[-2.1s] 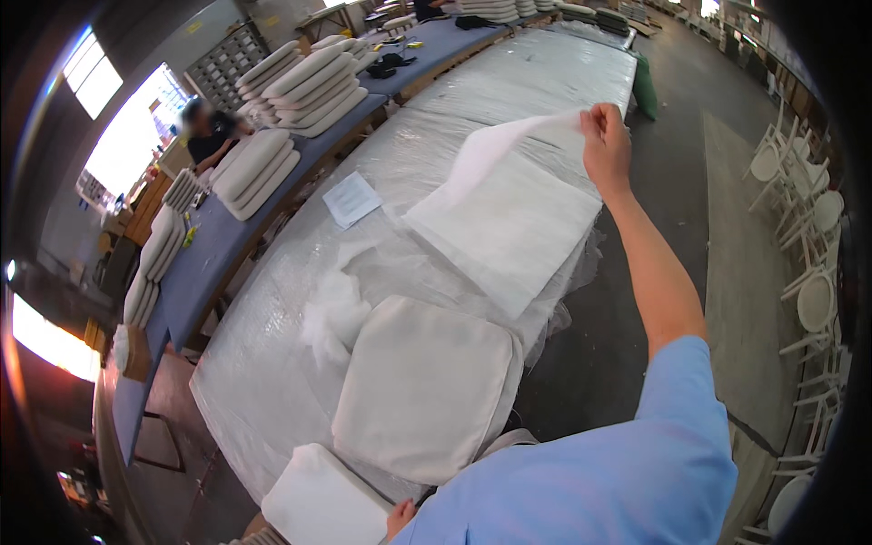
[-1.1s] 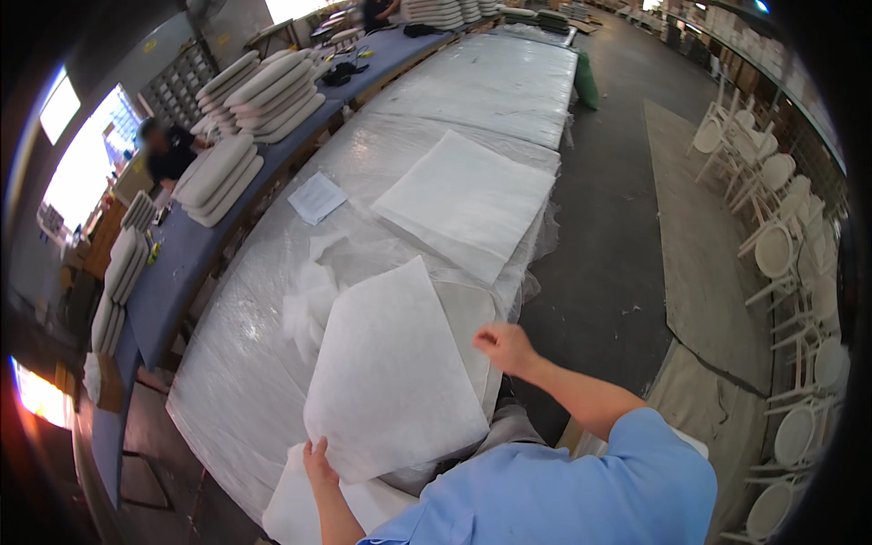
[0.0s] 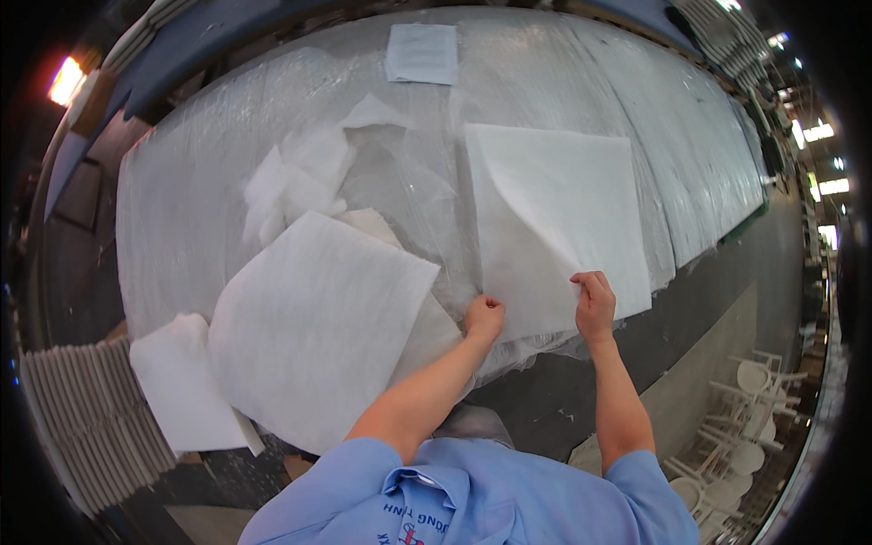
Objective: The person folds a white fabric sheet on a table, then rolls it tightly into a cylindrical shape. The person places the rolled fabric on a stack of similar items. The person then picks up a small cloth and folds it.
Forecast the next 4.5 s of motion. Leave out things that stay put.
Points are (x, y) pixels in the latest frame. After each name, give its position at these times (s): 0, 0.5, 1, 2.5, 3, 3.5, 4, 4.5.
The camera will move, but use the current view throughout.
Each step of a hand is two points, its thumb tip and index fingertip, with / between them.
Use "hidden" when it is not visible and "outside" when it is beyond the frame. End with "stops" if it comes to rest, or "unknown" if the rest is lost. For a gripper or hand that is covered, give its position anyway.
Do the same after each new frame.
stack of white batting sheets: (553, 225) (555, 222) (557, 227) (565, 223) (572, 221) (590, 206) (562, 234) (562, 234)
left hand: (500, 306)/(492, 303) (534, 299)/(525, 297) (546, 300)/(520, 291) (529, 301)/(522, 301) (574, 288)/(574, 292) (585, 295)/(583, 292) (469, 374)/(472, 373) (256, 420)/(266, 414)
right hand: (589, 278)/(580, 276) (614, 261)/(607, 257) (615, 254)/(616, 247) (594, 250)/(596, 252) (576, 272)/(583, 270) (620, 243)/(623, 245) (491, 300)/(484, 283) (380, 349)/(389, 347)

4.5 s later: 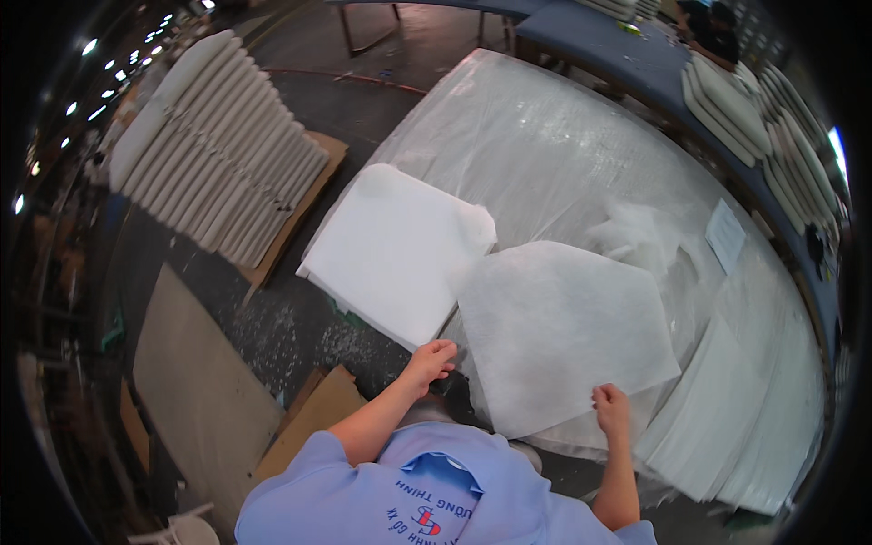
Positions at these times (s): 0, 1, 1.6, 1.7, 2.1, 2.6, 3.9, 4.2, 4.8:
white batting sheet: (565, 334) (559, 347) (500, 268) (484, 262) (470, 265) (531, 123) (411, 240) stops
left hand: (454, 341)/(453, 343) (538, 232)/(539, 238) (411, 120)/(430, 133) (393, 125)/(413, 137) (413, 131)/(434, 147) (458, 15)/(476, 24) (307, 266)/(317, 266) (323, 244)/(323, 247) (376, 169)/(372, 177)
right hand: (591, 388)/(591, 392) (515, 423)/(523, 419) (430, 344)/(443, 335) (415, 342)/(429, 331) (430, 349)/(441, 342) (578, 170)/(582, 167) (442, 325)/(450, 322) (448, 316)/(450, 325) (499, 239)/(501, 259)

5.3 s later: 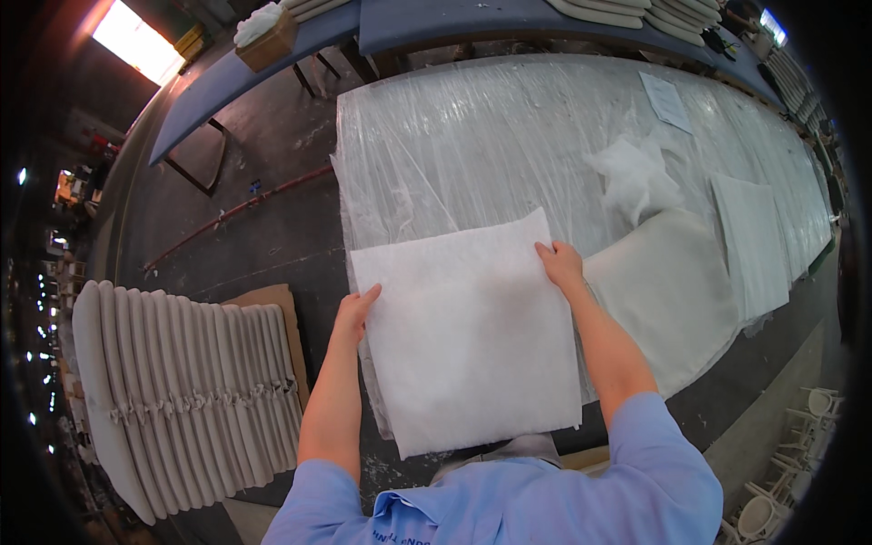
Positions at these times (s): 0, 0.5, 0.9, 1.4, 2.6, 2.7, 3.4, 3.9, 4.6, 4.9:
left hand: (379, 285)/(380, 290) (348, 293)/(348, 302) (341, 298)/(340, 307) (372, 259)/(372, 267) (387, 355)/(380, 360) (387, 354)/(382, 357) (369, 344)/(369, 347) (364, 347)/(365, 348) (398, 393)/(404, 389) (376, 392)/(382, 390)
right hand: (539, 242)/(551, 254) (556, 240)/(563, 253) (561, 243)/(569, 254) (522, 231)/(532, 239) (549, 317)/(561, 320) (552, 314)/(562, 318) (566, 298)/(570, 308) (571, 295)/(578, 304) (571, 347)/(567, 352) (580, 347)/(585, 355)

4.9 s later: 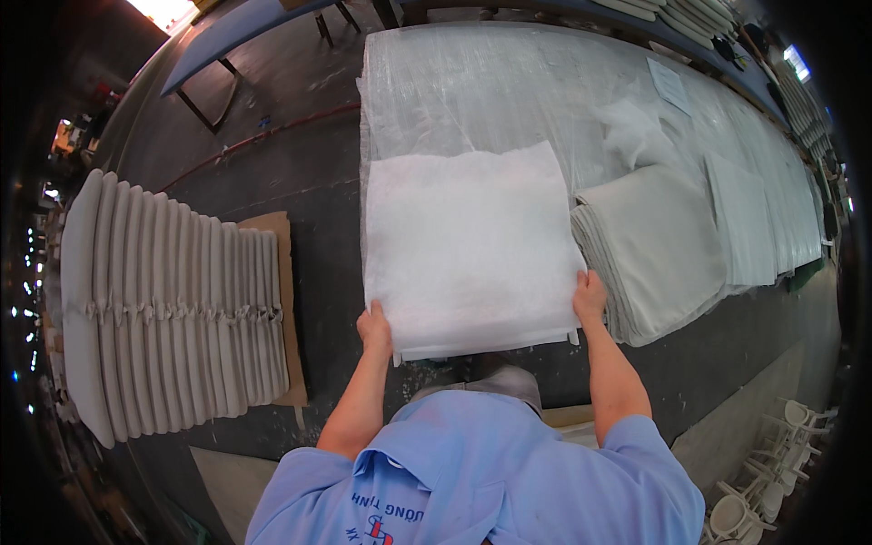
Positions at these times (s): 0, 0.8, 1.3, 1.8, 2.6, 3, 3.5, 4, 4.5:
left hand: (374, 295)/(379, 297) (362, 307)/(366, 310) (396, 274)/(390, 272) (414, 255)/(408, 263) (389, 267)/(387, 269) (367, 198)/(374, 219) (342, 196)/(342, 209) (355, 217)/(363, 232) (359, 242)/(363, 247)
right hand: (580, 268)/(584, 279) (584, 270)/(588, 278) (555, 248)/(566, 246) (535, 241)/(539, 243) (539, 236)/(546, 237) (552, 176)/(557, 198) (566, 169)/(569, 184) (560, 199)/(562, 219) (580, 208)/(578, 218)

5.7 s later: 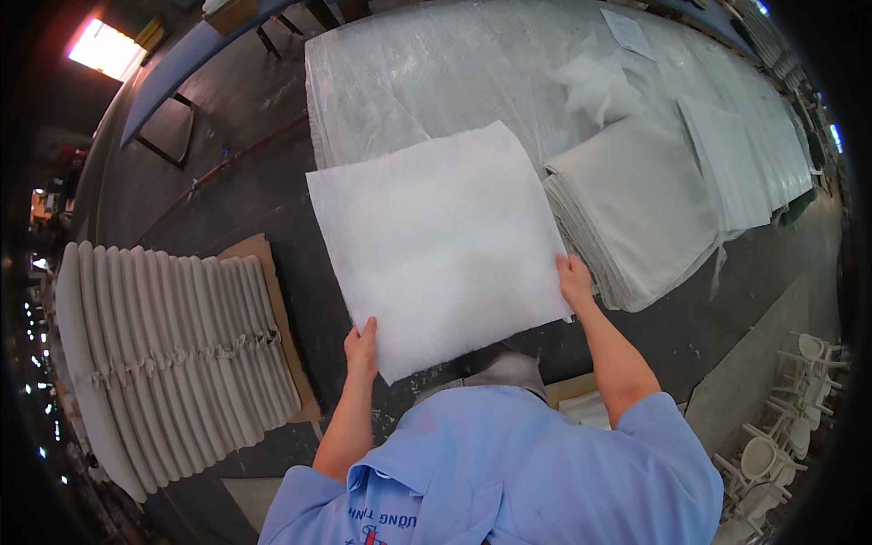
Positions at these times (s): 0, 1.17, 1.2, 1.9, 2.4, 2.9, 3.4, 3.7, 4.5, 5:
white batting sheet: (439, 248) (447, 252) (447, 252) (444, 246) (446, 247) (443, 254) (442, 260) (442, 260) (445, 266) (438, 260)
left hand: (371, 316)/(375, 317) (366, 311)/(365, 319) (367, 311)/(365, 319) (364, 317)/(368, 321) (358, 317)/(372, 317) (362, 335)/(388, 324) (347, 353)/(355, 356) (342, 274)/(350, 279) (340, 263)/(345, 273) (347, 285)/(351, 289)
right hand: (558, 255)/(562, 267) (558, 258)/(563, 260) (558, 258)/(563, 259) (558, 257)/(559, 254) (556, 247)/(539, 264) (559, 250)/(531, 263) (557, 247)/(559, 248) (531, 202)/(527, 211) (534, 204)/(537, 211) (528, 219)/(531, 221)

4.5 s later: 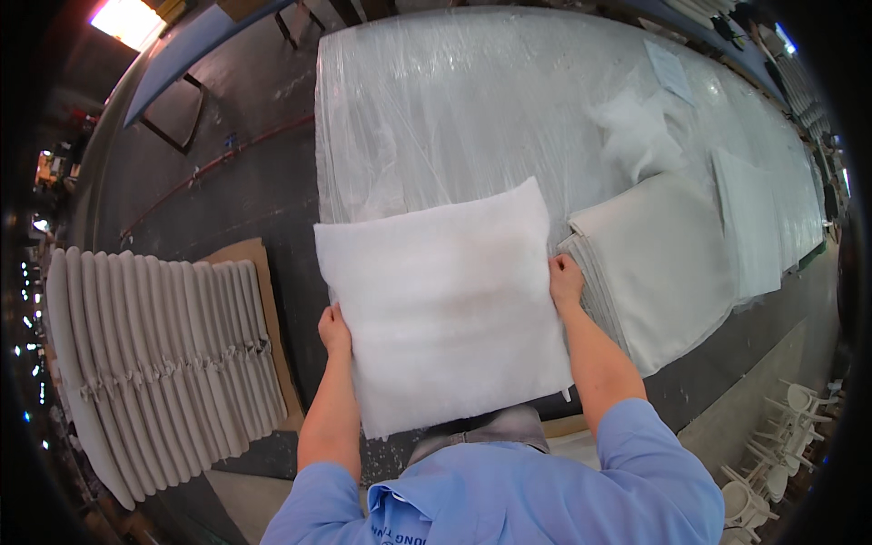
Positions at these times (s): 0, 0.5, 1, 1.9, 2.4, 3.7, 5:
left hand: (335, 297)/(339, 307) (341, 326)/(345, 326) (315, 300)/(329, 303) (327, 258)/(325, 271) (332, 298)/(334, 296) (329, 331)/(347, 333) (345, 277)/(355, 290)
right hand: (549, 255)/(552, 262) (542, 276)/(544, 275) (554, 237)/(551, 247) (534, 212)/(539, 219) (540, 237)/(542, 232) (565, 271)/(550, 288) (539, 244)/(539, 256)

